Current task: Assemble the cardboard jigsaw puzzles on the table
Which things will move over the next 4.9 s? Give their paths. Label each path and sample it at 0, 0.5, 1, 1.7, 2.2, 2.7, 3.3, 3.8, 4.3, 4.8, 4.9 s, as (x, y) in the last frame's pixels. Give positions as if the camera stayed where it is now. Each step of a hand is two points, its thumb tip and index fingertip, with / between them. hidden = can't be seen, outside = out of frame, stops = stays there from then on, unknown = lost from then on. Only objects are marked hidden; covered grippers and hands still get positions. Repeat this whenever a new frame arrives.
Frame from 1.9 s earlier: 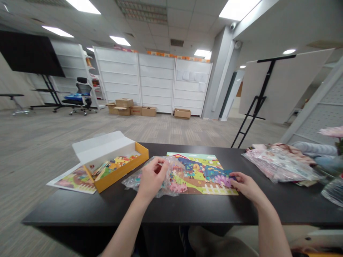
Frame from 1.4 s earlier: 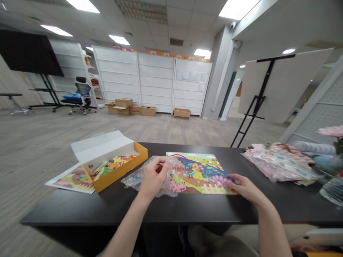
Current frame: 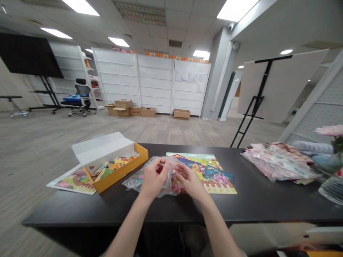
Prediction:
pink and purple jigsaw piece: (219, 178) (220, 178) (194, 176) hidden hidden hidden hidden hidden hidden hidden hidden
teal jigsaw piece: hidden hidden hidden (212, 172) (210, 172) (175, 177) hidden hidden hidden hidden hidden
right hand: (175, 173)/(175, 168) (220, 178)/(225, 177) (197, 171)/(199, 172) (208, 169)/(208, 168) (207, 174)/(211, 171) (174, 175)/(176, 175) (209, 177)/(212, 176) (207, 179)/(210, 178) (209, 182)/(214, 184) (209, 181)/(214, 185) (209, 181)/(215, 186)

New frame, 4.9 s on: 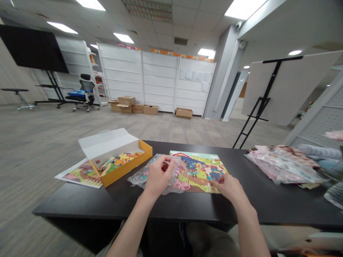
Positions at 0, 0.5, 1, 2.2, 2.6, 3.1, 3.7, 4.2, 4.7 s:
right hand: (212, 181)/(218, 186) (214, 182)/(217, 182) (209, 179)/(214, 181) (209, 176)/(208, 176) (205, 175)/(201, 175) (178, 170)/(176, 171) (200, 180)/(203, 179) (211, 169)/(210, 170) (170, 172)/(167, 163)

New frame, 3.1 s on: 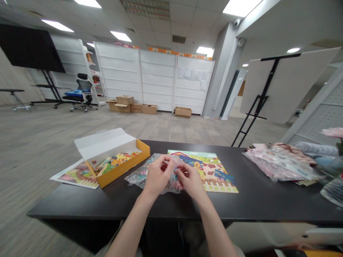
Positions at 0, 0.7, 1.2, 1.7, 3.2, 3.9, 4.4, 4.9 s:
blue jigsaw edge piece: (228, 178) (228, 178) (228, 178) (228, 178) (219, 173) (200, 173) hidden hidden
left hand: (173, 161)/(173, 165) (172, 160)/(172, 164) (170, 160)/(170, 164) (170, 160)/(170, 163) (173, 160)/(172, 165) (174, 160)/(172, 164) (169, 160)/(168, 164) (166, 159)/(165, 163)
right hand: (175, 170)/(174, 170) (198, 179)/(201, 177) (209, 168)/(208, 169) (167, 171)/(164, 162) (218, 173)/(220, 171) (197, 169)/(199, 170) (158, 174)/(154, 175) (189, 164)/(189, 169)

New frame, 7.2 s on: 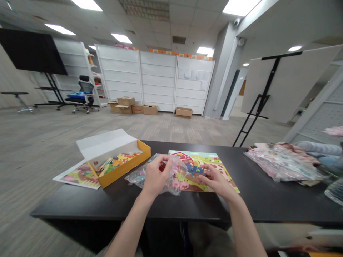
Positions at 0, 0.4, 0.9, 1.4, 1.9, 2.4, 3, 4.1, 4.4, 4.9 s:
dark blue jigsaw puzzle: (196, 171) (199, 170) (199, 170) (198, 171) (184, 177) hidden hidden hidden hidden hidden
navy and yellow jigsaw piece: hidden hidden hidden hidden hidden hidden (189, 168) (189, 167) (197, 167) hidden
right hand: (198, 176)/(198, 171) (170, 175)/(172, 180) (181, 173)/(179, 172) (197, 174)/(200, 170) (184, 172)/(186, 174) (187, 171)/(184, 171) (206, 175)/(205, 170) (187, 168)/(191, 167) (198, 163)/(200, 166) (168, 171)/(166, 167)

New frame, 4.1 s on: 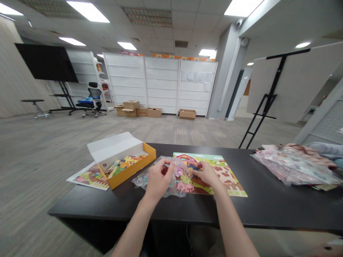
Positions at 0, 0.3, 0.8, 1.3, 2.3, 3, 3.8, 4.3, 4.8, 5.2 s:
clear plastic bag of puzzle pieces: (165, 177) (165, 177) (161, 176) (161, 176) (164, 172) (168, 172) (191, 175) (117, 140) (125, 149) (125, 148)
navy and yellow jigsaw piece: (193, 169) (202, 169) hidden hidden hidden hidden hidden hidden hidden hidden
left hand: (174, 164)/(173, 168) (175, 163)/(174, 167) (178, 163)/(178, 166) (172, 163)/(171, 166) (168, 176)/(172, 171) (186, 172)/(185, 160) (180, 184)/(180, 166) (123, 147)/(114, 142) (123, 154)/(109, 146) (125, 157)/(108, 147)
right hand: (192, 170)/(196, 170) (203, 166)/(204, 168) (173, 173)/(171, 169) (171, 175)/(168, 179) (197, 175)/(197, 179) (172, 175)/(169, 165) (209, 158)/(199, 159) (213, 160)/(208, 158) (229, 166)/(224, 164) (263, 175)/(262, 175)

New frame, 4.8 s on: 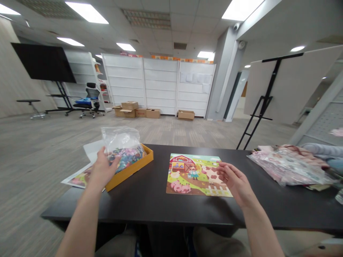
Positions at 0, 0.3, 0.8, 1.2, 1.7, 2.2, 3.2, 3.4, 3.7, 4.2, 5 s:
empty clear plastic bag: (288, 166) (288, 166) (288, 166) (281, 166) (191, 163) (176, 180) (176, 180) (181, 179) (181, 176) (169, 165) (166, 165)
farm scene jigsaw puzzle: (200, 173) (200, 173) (200, 173) (200, 173) (200, 173) (200, 173) (206, 175) (213, 176) stops
left hand: (119, 156)/(105, 147) (121, 158)/(104, 149) (133, 153)/(121, 141) (156, 159)/(154, 155) (182, 169)/(183, 165) (155, 172)/(159, 162) (184, 195)/(180, 175) (189, 196)/(185, 176) (197, 186)/(189, 176) (169, 168)/(169, 170) (165, 167)/(165, 169)
right hand: (225, 167)/(220, 165) (259, 176)/(258, 176) (259, 178)/(267, 177) (260, 174)/(268, 174) (189, 178)/(188, 175) (204, 172)/(201, 169) (206, 181)/(205, 182) (211, 180)/(210, 182) (205, 181)/(201, 183) (182, 190)/(185, 188) (183, 180)/(181, 177)

